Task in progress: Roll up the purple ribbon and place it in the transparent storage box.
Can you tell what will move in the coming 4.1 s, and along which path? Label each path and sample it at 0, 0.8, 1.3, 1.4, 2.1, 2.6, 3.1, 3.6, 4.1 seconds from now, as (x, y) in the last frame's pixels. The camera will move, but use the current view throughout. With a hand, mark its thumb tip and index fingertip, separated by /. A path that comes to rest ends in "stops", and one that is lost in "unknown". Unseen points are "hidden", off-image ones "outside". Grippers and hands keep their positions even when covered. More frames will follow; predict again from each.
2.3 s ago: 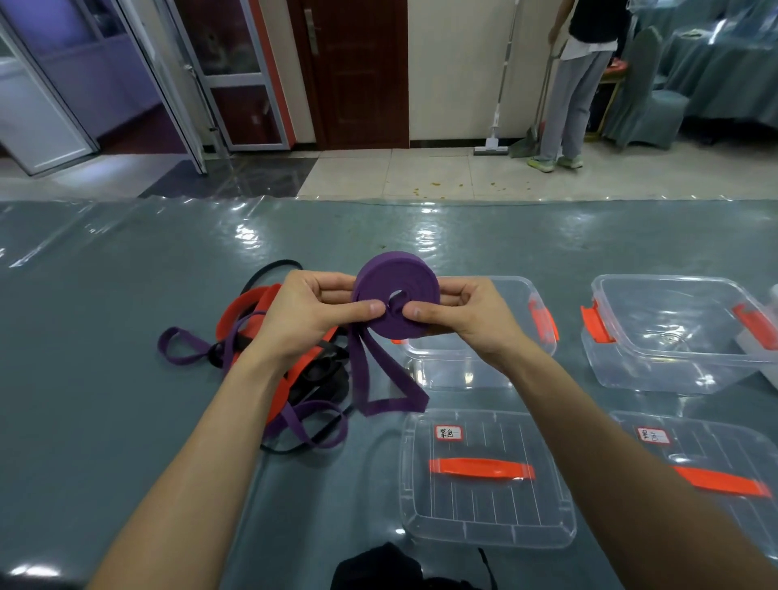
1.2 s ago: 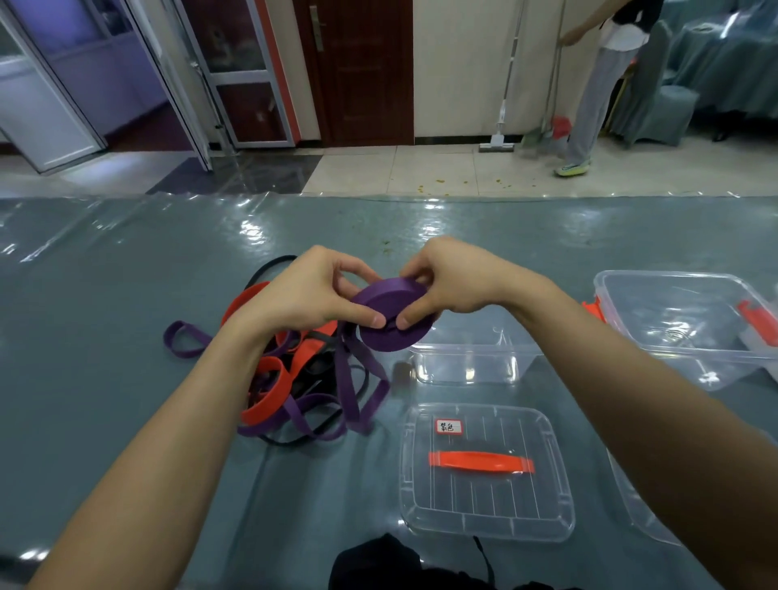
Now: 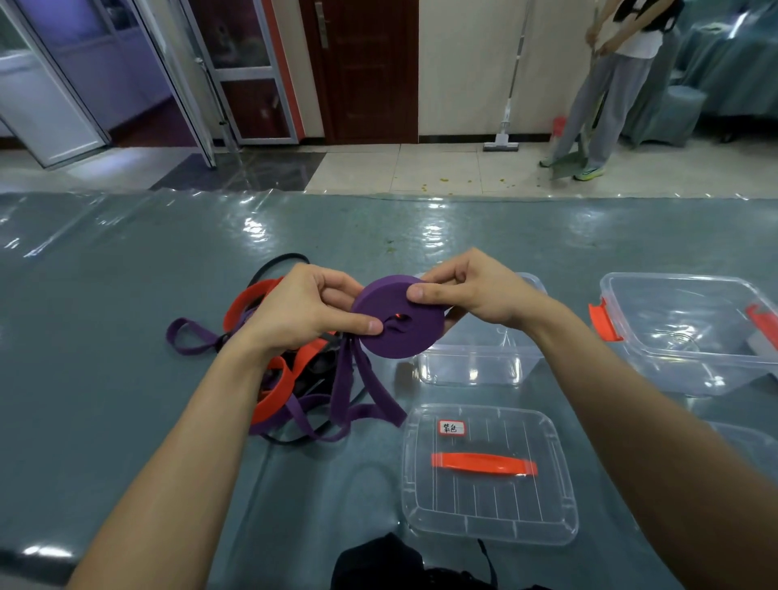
purple ribbon: (397, 317) (398, 324) (397, 301) (398, 303) (447, 312) (493, 362) (494, 376) (518, 361) (553, 370)
left hand: (383, 324)/(376, 300) (386, 330)/(380, 307) (356, 313)/(357, 290) (362, 319)/(362, 298) (429, 312)/(411, 301) (483, 365)/(465, 345) (465, 393)/(461, 357) (431, 414)/(423, 400) (410, 433)/(415, 406)
right hand: (411, 288)/(403, 293) (397, 332)/(398, 306) (401, 303)/(398, 278) (401, 307)/(398, 283) (453, 313)/(446, 292) (496, 371)/(483, 337) (488, 387)/(485, 368) (532, 362)/(524, 344) (562, 367)/(556, 352)

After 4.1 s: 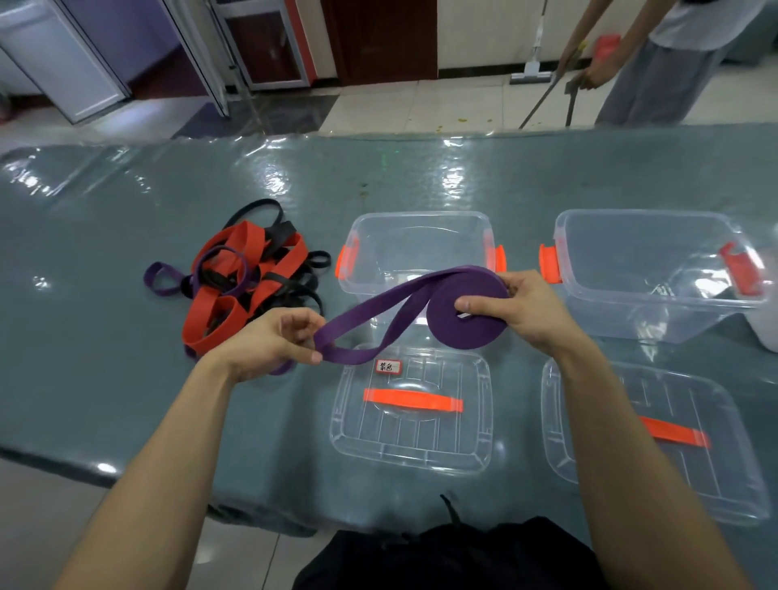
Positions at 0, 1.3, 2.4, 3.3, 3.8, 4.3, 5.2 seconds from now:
purple ribbon: (459, 308) (398, 334) (381, 329) (365, 314) (376, 294) (387, 303) (400, 284)
left hand: (321, 366)/(326, 341) (366, 325)/(369, 291) (357, 317)/(356, 295) (342, 299)/(338, 280) (344, 289)/(348, 270) (360, 314)/(362, 295) (361, 299)/(366, 276)
right hand: (459, 303)/(459, 289) (382, 344)/(408, 327) (367, 328)/(384, 313) (383, 324)/(384, 303) (384, 297)/(389, 276) (393, 315)/(390, 287) (411, 283)/(413, 262)

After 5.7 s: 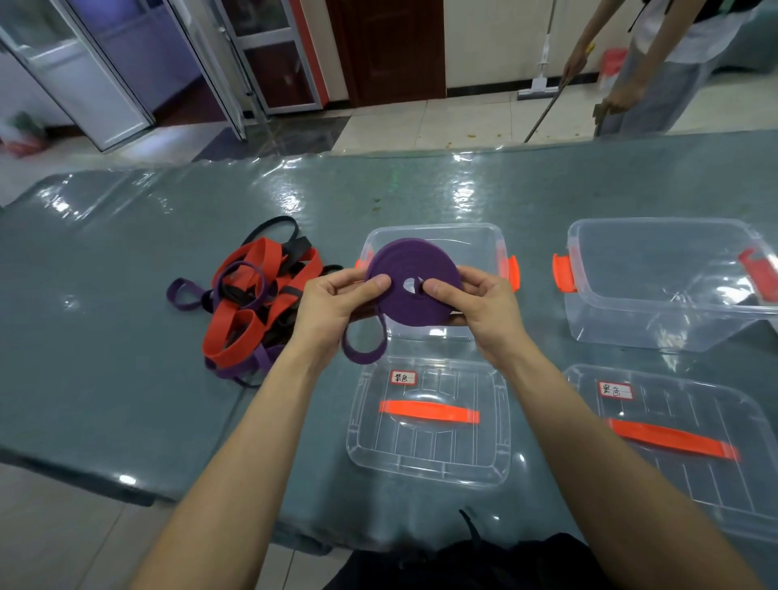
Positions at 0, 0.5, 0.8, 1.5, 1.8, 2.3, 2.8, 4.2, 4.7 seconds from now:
purple ribbon: (412, 283) (409, 296) (410, 348) (411, 297) (415, 289) (413, 318) (415, 281) (439, 305) (438, 303)
left hand: (386, 281)/(386, 274) (394, 290)/(390, 287) (411, 333)/(407, 319) (365, 260)/(372, 275) (396, 296)/(384, 262) (397, 308)/(402, 275) (401, 256)/(398, 230) (434, 300)/(425, 290) (434, 302)/(421, 304)
right hand: (425, 283)/(428, 269) (425, 299)/(423, 284) (412, 333)/(409, 316) (425, 283)/(425, 272) (432, 282)/(433, 275) (428, 277)/(424, 270) (425, 274)/(425, 262) (450, 300)/(460, 295) (452, 294)/(463, 292)

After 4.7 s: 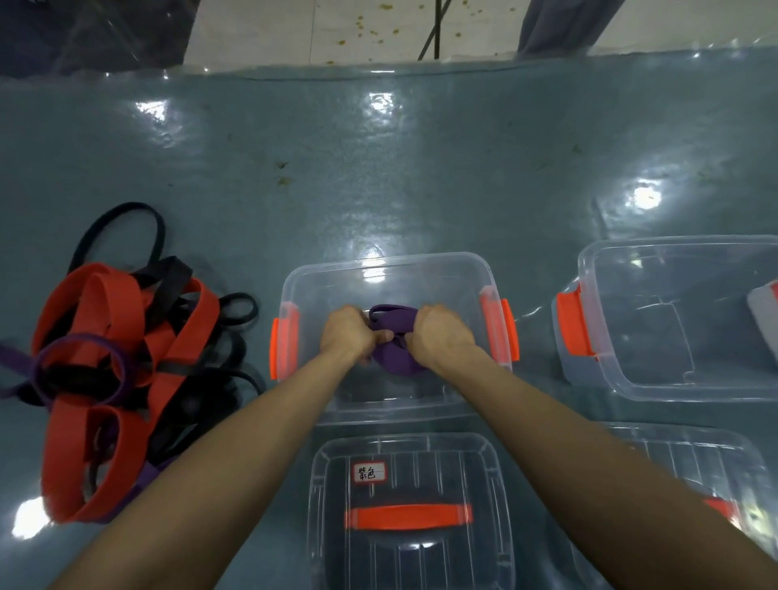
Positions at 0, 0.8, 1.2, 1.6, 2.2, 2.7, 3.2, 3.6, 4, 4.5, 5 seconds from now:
purple ribbon: (396, 339) (404, 340) (413, 341) (414, 343) (418, 349) (417, 353) (412, 356) (410, 357) (411, 349) (396, 343) (396, 343)
left hand: (390, 336)/(373, 340) (382, 376)/(381, 318) (407, 379)/(397, 316) (402, 383)/(399, 316) (399, 374)/(429, 312) (397, 375)/(429, 326) (391, 374)/(445, 334) (402, 361)/(449, 339) (394, 364)/(430, 342) (376, 333)/(383, 318) (279, 456)/(271, 427)
right hand: (415, 330)/(428, 321) (421, 384)/(436, 402) (421, 388)/(434, 402) (419, 389)/(435, 403) (420, 389)/(434, 403) (420, 390)/(434, 402) (420, 389)/(433, 399) (421, 389)/(432, 398) (422, 389)/(434, 399) (421, 385)/(435, 399) (393, 415)/(418, 388)

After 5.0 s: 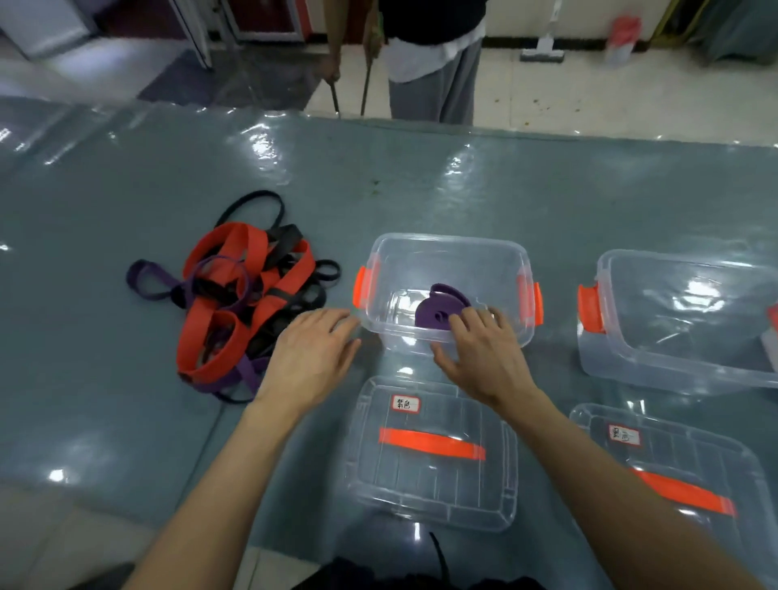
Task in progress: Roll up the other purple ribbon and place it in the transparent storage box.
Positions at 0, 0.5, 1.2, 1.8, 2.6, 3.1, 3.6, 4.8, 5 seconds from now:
purple ribbon: (212, 286) (212, 286) (238, 354) (285, 320) (251, 408) (240, 413) (222, 416) (163, 339) (182, 268)
tangle of red and black ribbons: (249, 293) (249, 293) (262, 294) (271, 290) stops
left hand: (355, 342)/(353, 323) (206, 393)/(207, 353) (185, 353)/(183, 323) (186, 350)/(178, 325) (213, 427)/(196, 432) (269, 418)/(269, 411) (186, 448)/(182, 441) (52, 375)/(52, 369) (93, 319)/(81, 306)
right hand: (438, 343)/(459, 331) (293, 382)/(305, 369) (277, 377)/(274, 380) (298, 328)/(304, 340) (319, 493)/(310, 443) (302, 508)/(288, 473) (250, 427)/(259, 393) (210, 322)/(214, 313) (209, 247)/(222, 244)

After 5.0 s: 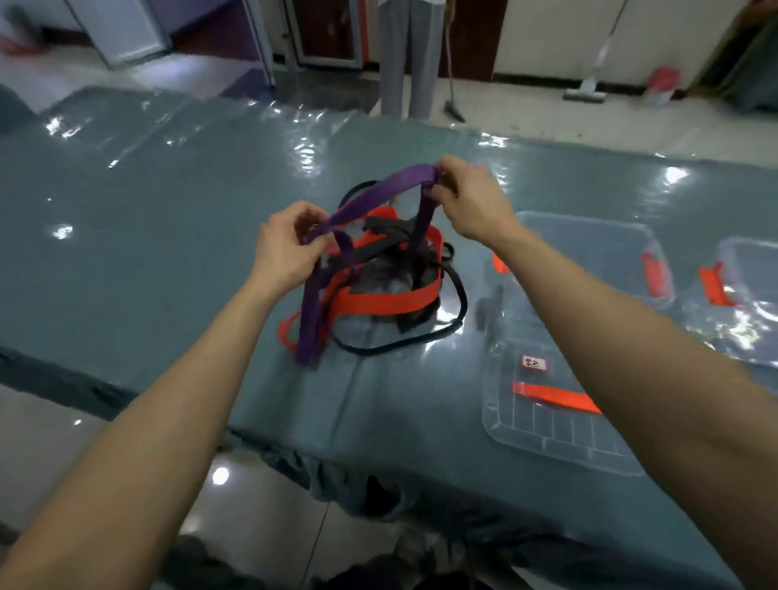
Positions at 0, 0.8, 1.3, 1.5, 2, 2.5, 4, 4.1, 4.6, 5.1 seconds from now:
purple ribbon: (346, 225) (440, 350) (443, 372) (451, 367) (469, 354) (475, 363) (450, 273) (448, 297) (424, 309) (439, 292)
left hand: (327, 241)/(327, 226) (451, 370)/(440, 358) (453, 329)/(466, 303) (461, 321)/(467, 314) (443, 318)/(451, 301) (430, 315)/(443, 307) (340, 299)/(316, 261) (373, 329)/(357, 254) (374, 253)/(371, 254) (438, 312)/(443, 253)
right hand: (431, 189)/(439, 188) (530, 406)/(508, 388) (502, 404)/(503, 382) (497, 385)/(515, 360) (486, 318)/(488, 323) (530, 326)/(522, 350) (468, 282)/(476, 279) (445, 294)/(454, 289) (456, 376)/(462, 370) (456, 274)/(456, 269)

